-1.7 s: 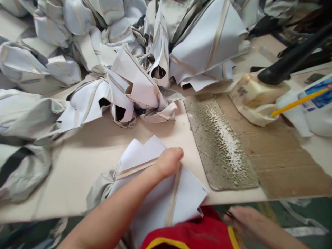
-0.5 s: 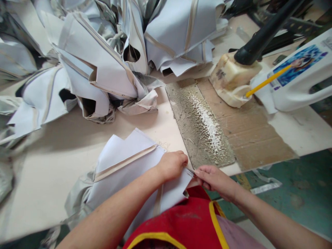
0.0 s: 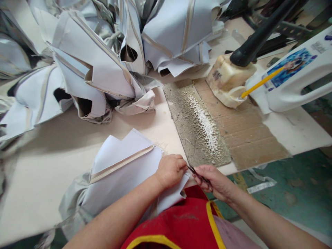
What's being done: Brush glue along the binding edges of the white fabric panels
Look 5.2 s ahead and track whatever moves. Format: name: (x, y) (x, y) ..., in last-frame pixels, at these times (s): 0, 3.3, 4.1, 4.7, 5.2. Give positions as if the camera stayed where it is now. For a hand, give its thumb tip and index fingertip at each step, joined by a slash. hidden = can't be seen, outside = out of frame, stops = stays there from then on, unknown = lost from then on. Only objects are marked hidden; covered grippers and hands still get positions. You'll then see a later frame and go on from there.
white fabric panel with beige binding and grey lining: (130, 173) (178, 138) (178, 136) stops
yellow-handled glue brush: (260, 83) (260, 83) (273, 83) (272, 100) (281, 84)
left hand: (187, 169)/(185, 171) (168, 104)/(164, 100) (200, 122)/(199, 110) (196, 120)/(194, 112) (195, 120)/(194, 112)
right hand: (194, 168)/(198, 180) (220, 158)/(221, 173) (257, 85)/(255, 91) (256, 102)/(250, 101) (270, 80)/(263, 89)

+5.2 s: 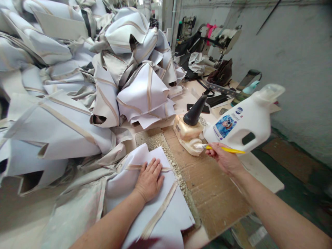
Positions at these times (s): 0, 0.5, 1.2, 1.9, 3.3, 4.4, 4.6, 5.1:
white fabric panel with beige binding and grey lining: (145, 197) (146, 201) (140, 203) (144, 203) (142, 205) (143, 204) (142, 204) (143, 200)
yellow-handled glue brush: (220, 149) (228, 156) (170, 149) (170, 149) (183, 173) (199, 203) (206, 206) (223, 248)
left hand: (163, 177)/(163, 166) (163, 177)/(163, 167) (148, 168)/(151, 161) (155, 174)/(157, 167) (156, 176)/(160, 169) (163, 186)/(164, 172) stops
right hand: (213, 144)/(212, 148) (216, 151)/(215, 151) (162, 148)/(167, 155) (163, 147)/(169, 155) (175, 171)/(182, 181) (186, 200)/(193, 210) (189, 199)/(196, 211) (204, 233)/(210, 248)

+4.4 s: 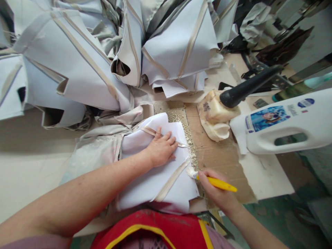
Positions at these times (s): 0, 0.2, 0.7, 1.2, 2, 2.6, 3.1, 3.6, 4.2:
white fabric panel with beige binding and grey lining: (153, 166) (152, 166) (153, 163) (149, 167) (167, 134) (160, 135) (164, 127) (162, 168) (159, 170)
yellow-handled glue brush: (214, 182) (222, 186) (228, 221) (252, 218) (265, 183) (233, 143) (257, 143) (239, 146) (200, 130)
left hand: (175, 157)/(178, 146) (176, 159)/(178, 146) (175, 158)/(179, 146) (149, 137)/(145, 124) (147, 145)/(156, 138) (133, 132)/(139, 127) (125, 170)/(134, 175) (181, 199)/(180, 191) (178, 153)/(180, 138)
right hand: (200, 175)/(203, 185) (204, 176)/(207, 186) (211, 205)/(211, 216) (228, 200)/(227, 210) (250, 168)/(240, 168) (225, 130)/(214, 132) (252, 129)/(246, 138) (228, 135)/(222, 141) (193, 128)/(193, 135)

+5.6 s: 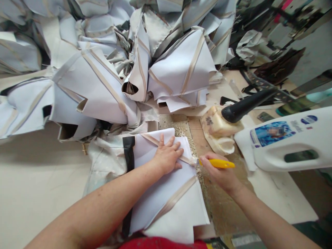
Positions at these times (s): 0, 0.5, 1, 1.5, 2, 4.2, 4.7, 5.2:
white fabric panel with beige binding and grey lining: (163, 185) (162, 183) (162, 184) (156, 176) (153, 172) hidden hidden hidden
white fabric panel with beige binding and grey lining: (25, 107) (25, 107) (25, 107) (25, 107) (25, 107) (25, 107) outside (24, 212)
yellow-handled glue brush: (213, 163) (216, 171) (217, 182) (220, 191) (229, 204) hidden hidden (178, 224)
left hand: (182, 167)/(184, 152) (183, 167)/(184, 152) (183, 166)/(185, 152) (189, 203)/(186, 195) (188, 200)/(193, 193) unknown
right hand: (200, 158)/(207, 168) (203, 165)/(209, 175) (206, 176)/(214, 188) (209, 185)/(213, 195) (215, 198)/(217, 207) unknown

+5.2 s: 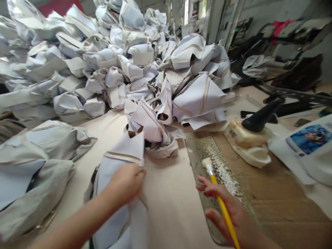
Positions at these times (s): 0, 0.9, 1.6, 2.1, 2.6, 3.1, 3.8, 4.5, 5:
white fabric panel with beige binding and grey lining: (120, 190) (160, 193) (192, 190) (195, 189) (197, 189) (197, 189) (197, 192) (195, 192) (192, 187)
yellow-handled glue brush: (220, 202) (236, 217) (255, 203) (223, 139) (223, 142) (221, 139) (238, 163) (249, 173) (272, 206)
right hand: (207, 209)/(205, 194) (229, 229)/(226, 222) (251, 201)/(243, 196) (216, 136)/(215, 143) (216, 141)/(220, 148) (215, 138)/(216, 145) (228, 159)/(231, 168) (236, 167)/(238, 177) (256, 197)/(256, 208)

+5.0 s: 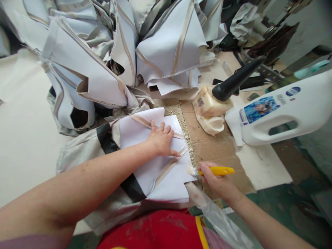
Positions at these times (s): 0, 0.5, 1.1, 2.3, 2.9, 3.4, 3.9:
white fabric panel with beige binding and grey lining: (150, 158) (150, 155) (149, 158) (159, 146) (154, 152) (156, 151) (156, 150)
yellow-handled glue brush: (212, 171) (217, 183) (238, 179) (217, 161) (192, 157) (253, 124) (247, 123)
left hand: (179, 155)/(174, 132) (180, 164)/(173, 130) (151, 124)/(146, 112) (178, 204)/(176, 193) (144, 119)/(145, 111) (172, 134)/(174, 124) (170, 136)/(173, 125)
right hand: (202, 165)/(199, 173) (209, 175)/(205, 183) (222, 171)/(216, 172) (203, 164)/(209, 153) (181, 162)/(187, 153) (249, 117)/(237, 122) (241, 119)/(236, 126)

